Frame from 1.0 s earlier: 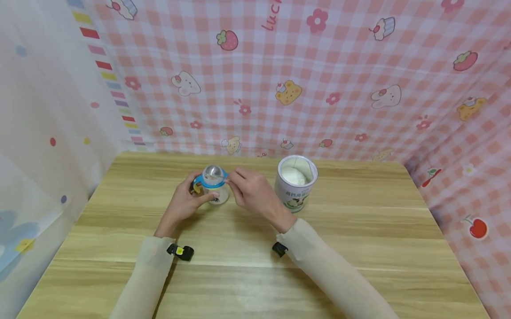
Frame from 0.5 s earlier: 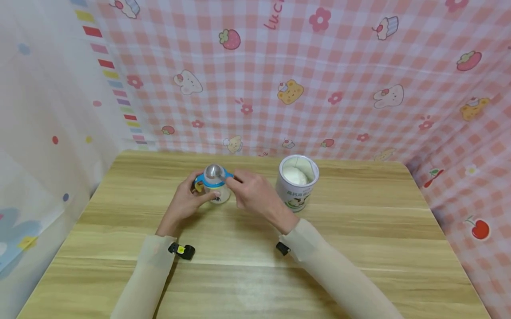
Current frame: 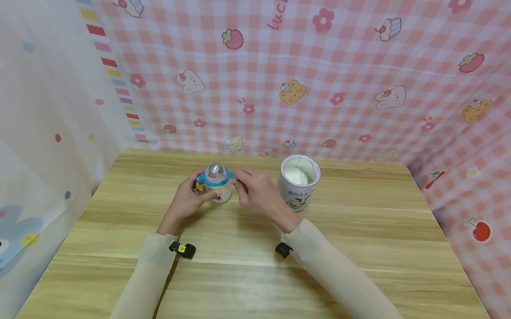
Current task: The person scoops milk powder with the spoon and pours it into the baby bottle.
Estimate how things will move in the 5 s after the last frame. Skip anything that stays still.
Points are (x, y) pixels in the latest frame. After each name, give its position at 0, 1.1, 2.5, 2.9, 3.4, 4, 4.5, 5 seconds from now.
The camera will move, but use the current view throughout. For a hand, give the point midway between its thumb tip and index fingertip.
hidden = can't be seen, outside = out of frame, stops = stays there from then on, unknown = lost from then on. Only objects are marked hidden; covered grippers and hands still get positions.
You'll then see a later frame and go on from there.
metal measuring spoon: (225, 175) (227, 172) (261, 156) (281, 153) (301, 156) (307, 164) (308, 167) (311, 169)
left hand: (217, 181) (217, 181) (215, 162) (230, 161) (251, 164) (271, 173) (282, 178) (288, 176)
right hand: (234, 183) (240, 173) (277, 159) (296, 156) (314, 157) (317, 165) (316, 168) (313, 171)

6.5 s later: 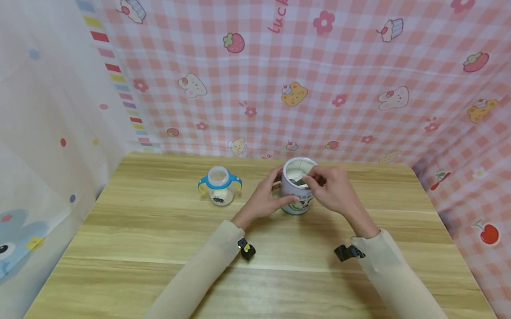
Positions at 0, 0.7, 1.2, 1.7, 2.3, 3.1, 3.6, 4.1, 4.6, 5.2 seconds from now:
metal measuring spoon: (303, 181) (303, 181) (305, 178) (308, 175) (310, 171) (305, 162) (297, 160) (282, 156) (268, 159) (251, 162)
right hand: (302, 181) (306, 178) (313, 174) (319, 171) (323, 169) (319, 161) (312, 159) (298, 156) (285, 156) (268, 158)

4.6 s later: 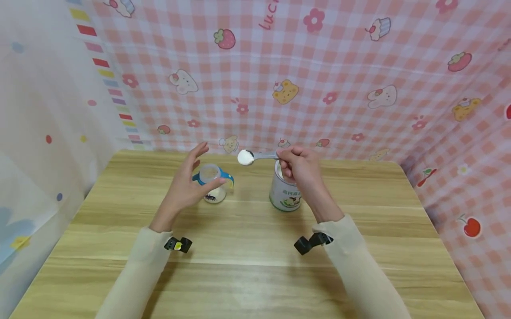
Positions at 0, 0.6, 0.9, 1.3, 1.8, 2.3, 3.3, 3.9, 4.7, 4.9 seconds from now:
metal measuring spoon: (259, 156) (243, 159) (236, 160) (229, 162) (224, 165) (221, 168) (220, 173) stops
left hand: (217, 161) (211, 169) (209, 172) (210, 176) (212, 180) stops
right hand: (276, 153) (260, 155) (252, 157) (242, 159) (237, 162) (233, 167) (226, 175) (225, 180) stops

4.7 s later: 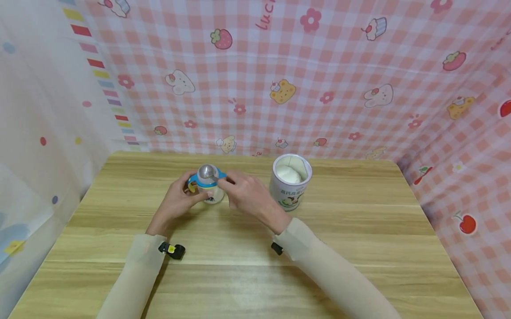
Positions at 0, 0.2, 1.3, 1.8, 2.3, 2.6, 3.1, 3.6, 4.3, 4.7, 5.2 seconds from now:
metal measuring spoon: (216, 177) (216, 177) (220, 172) (222, 170) (234, 162) (243, 159) (264, 154) (284, 153) (300, 162) (300, 167) (300, 168)
left hand: (209, 182) (210, 182) (209, 182) (209, 182) (205, 173) (206, 168) (217, 162) (232, 162) (254, 168) (263, 174) (274, 178)
right hand: (226, 185) (224, 183) (232, 173) (237, 170) (249, 163) (258, 160) (279, 155) (298, 155) (311, 163) (308, 166) (305, 168)

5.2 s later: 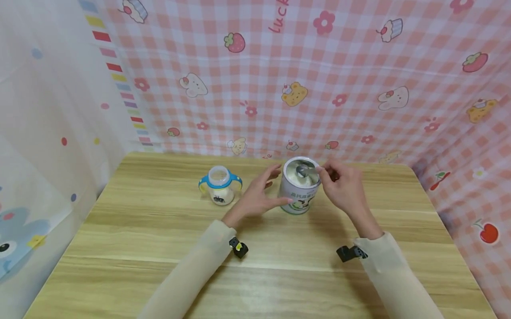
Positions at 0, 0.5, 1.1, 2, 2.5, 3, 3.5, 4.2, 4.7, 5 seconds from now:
metal measuring spoon: (311, 171) (309, 173) (306, 173) (300, 180) (302, 181) (304, 181) (306, 178) (310, 173) (309, 171) (310, 169)
right hand: (316, 171) (311, 174) (307, 175) (301, 179) (303, 179) (307, 178) (314, 174) (321, 171) stops

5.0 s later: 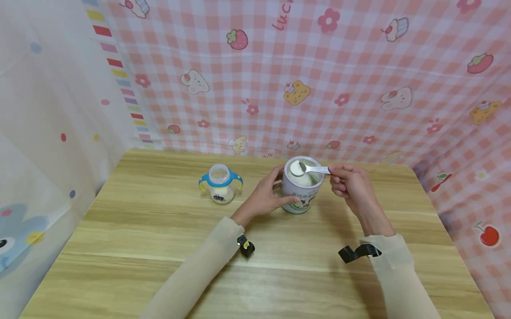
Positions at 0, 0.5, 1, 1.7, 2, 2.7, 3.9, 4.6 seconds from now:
metal measuring spoon: (311, 168) (309, 166) (300, 164) (286, 161) (279, 161) (259, 162) (235, 166) (229, 169)
left hand: (292, 180) (288, 173) (275, 165) (250, 158) (237, 158) (221, 167) (220, 181) (220, 182)
right hand: (325, 169) (323, 167) (315, 166) (302, 163) (295, 161) (276, 161) (249, 165) (243, 169)

